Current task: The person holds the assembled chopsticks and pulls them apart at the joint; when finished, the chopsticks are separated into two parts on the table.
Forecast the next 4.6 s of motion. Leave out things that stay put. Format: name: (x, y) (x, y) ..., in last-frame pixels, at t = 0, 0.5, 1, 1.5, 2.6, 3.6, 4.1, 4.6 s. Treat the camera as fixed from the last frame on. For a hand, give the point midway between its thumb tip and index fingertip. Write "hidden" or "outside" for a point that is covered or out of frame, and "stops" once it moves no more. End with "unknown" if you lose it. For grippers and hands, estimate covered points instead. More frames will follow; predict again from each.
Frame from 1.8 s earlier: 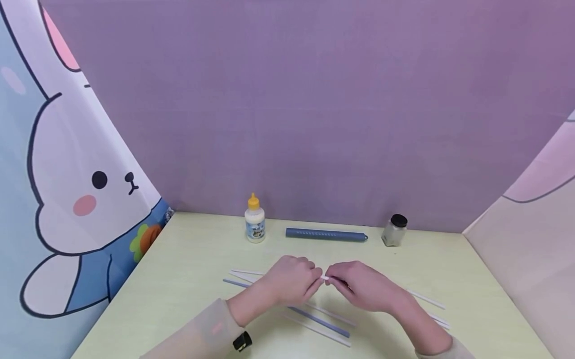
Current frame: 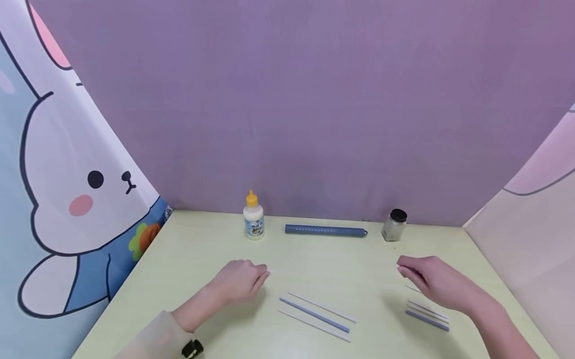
white chopstick tip half: (268, 273) (255, 283) (249, 287) (245, 294) hidden (235, 286) stops
white chopstick handle half: (387, 283) (418, 282) (420, 312) (420, 320) hidden (432, 335) stops
white chopstick tip half: (305, 299) (305, 299) (305, 299) (305, 299) (305, 299) (305, 299) (304, 312) (306, 297)
white chopstick handle half: (339, 314) (339, 314) (339, 314) (339, 314) (339, 314) (339, 314) (328, 316) (327, 293)
left hand: (260, 279) (249, 288) (248, 288) (242, 295) (252, 285) (304, 303) (303, 306) (304, 294)
right hand: (402, 277) (417, 286) (422, 315) (420, 325) (404, 317) (333, 311) (329, 316) (325, 297)

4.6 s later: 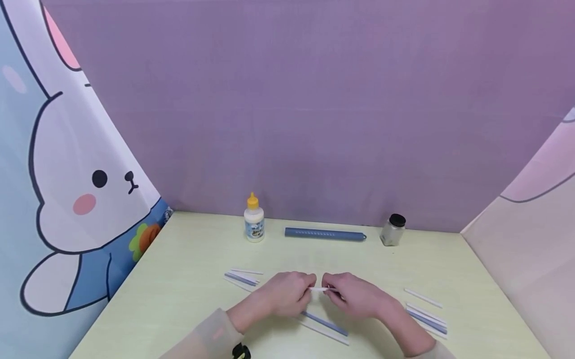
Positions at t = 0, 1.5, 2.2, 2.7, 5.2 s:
white chopstick tip half: (313, 288) (319, 286) (319, 286) (320, 288) (267, 273)
white chopstick handle half: (329, 289) (327, 287) (327, 287) (328, 288) (396, 262)
left hand: (305, 292) (309, 293) (309, 293) (310, 294) (262, 279)
right hand: (326, 295) (331, 294) (332, 294) (335, 295) (389, 271)

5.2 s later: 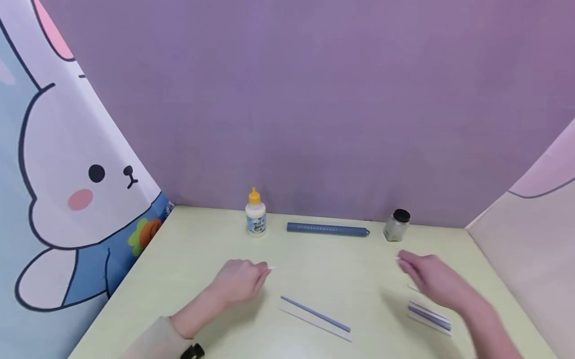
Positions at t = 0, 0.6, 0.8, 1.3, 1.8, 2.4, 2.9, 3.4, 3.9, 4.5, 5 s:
white chopstick tip half: (270, 269) (251, 282) (249, 282) (246, 293) (240, 298) (248, 297) (244, 298) (237, 300) stops
white chopstick handle half: (399, 259) (428, 285) (432, 295) (424, 313) (420, 327) (419, 328) (426, 333) (436, 339) stops
blue chopstick tip half: (298, 305) (298, 305) (298, 305) (298, 305) (298, 305) (298, 305) (298, 305) (298, 305) (311, 315) (315, 294) (322, 287)
blue chopstick handle half: (333, 322) (333, 322) (333, 322) (333, 322) (333, 322) (333, 322) (333, 322) (333, 322) (331, 321) (330, 287) (327, 279)
left hand: (265, 275) (243, 283) (243, 282) (238, 291) (236, 295) (242, 292) (286, 292) (302, 306) (302, 310) (306, 288) (308, 283)
right hand: (392, 268) (425, 287) (429, 295) (423, 318) (419, 330) (415, 329) (369, 306) (332, 311) (327, 319) (327, 289) (327, 288)

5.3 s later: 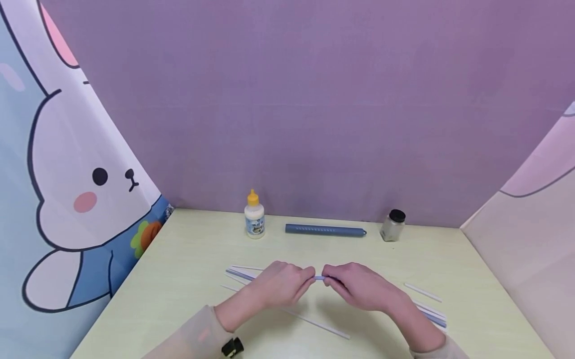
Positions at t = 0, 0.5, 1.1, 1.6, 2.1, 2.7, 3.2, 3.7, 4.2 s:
blue chopstick tip half: (316, 277) (318, 279) (297, 275) (273, 276) (247, 283) (242, 296) (242, 296) (237, 295) (231, 295)
blue chopstick handle half: (324, 277) (325, 280) (346, 267) (377, 274) (409, 302) (412, 325) (412, 329) (422, 335) hidden
left hand: (307, 283) (310, 285) (289, 280) (266, 283) (243, 285) (239, 297) (239, 298) (264, 299) (297, 316)
right hand: (326, 287) (330, 288) (349, 277) (373, 282) (402, 304) (412, 331) (411, 333) (383, 310) (337, 315)

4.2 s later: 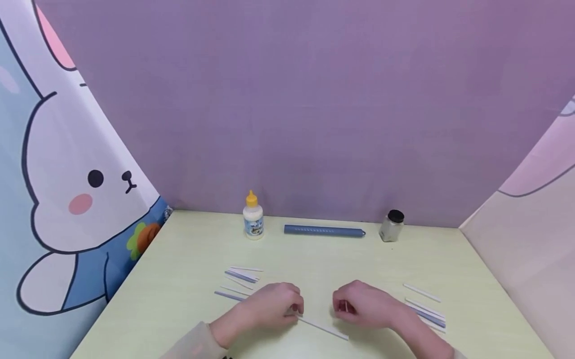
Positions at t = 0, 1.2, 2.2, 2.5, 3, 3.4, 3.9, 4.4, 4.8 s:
white two-piece chopstick: (314, 324) (314, 284) (317, 281) (318, 282) (319, 285) (319, 281) (322, 283) (321, 284) (321, 287)
left hand: (295, 317) (305, 290) (304, 288) (304, 290) stops
right hand: (336, 316) (318, 293) (325, 289) (327, 290) (329, 292) stops

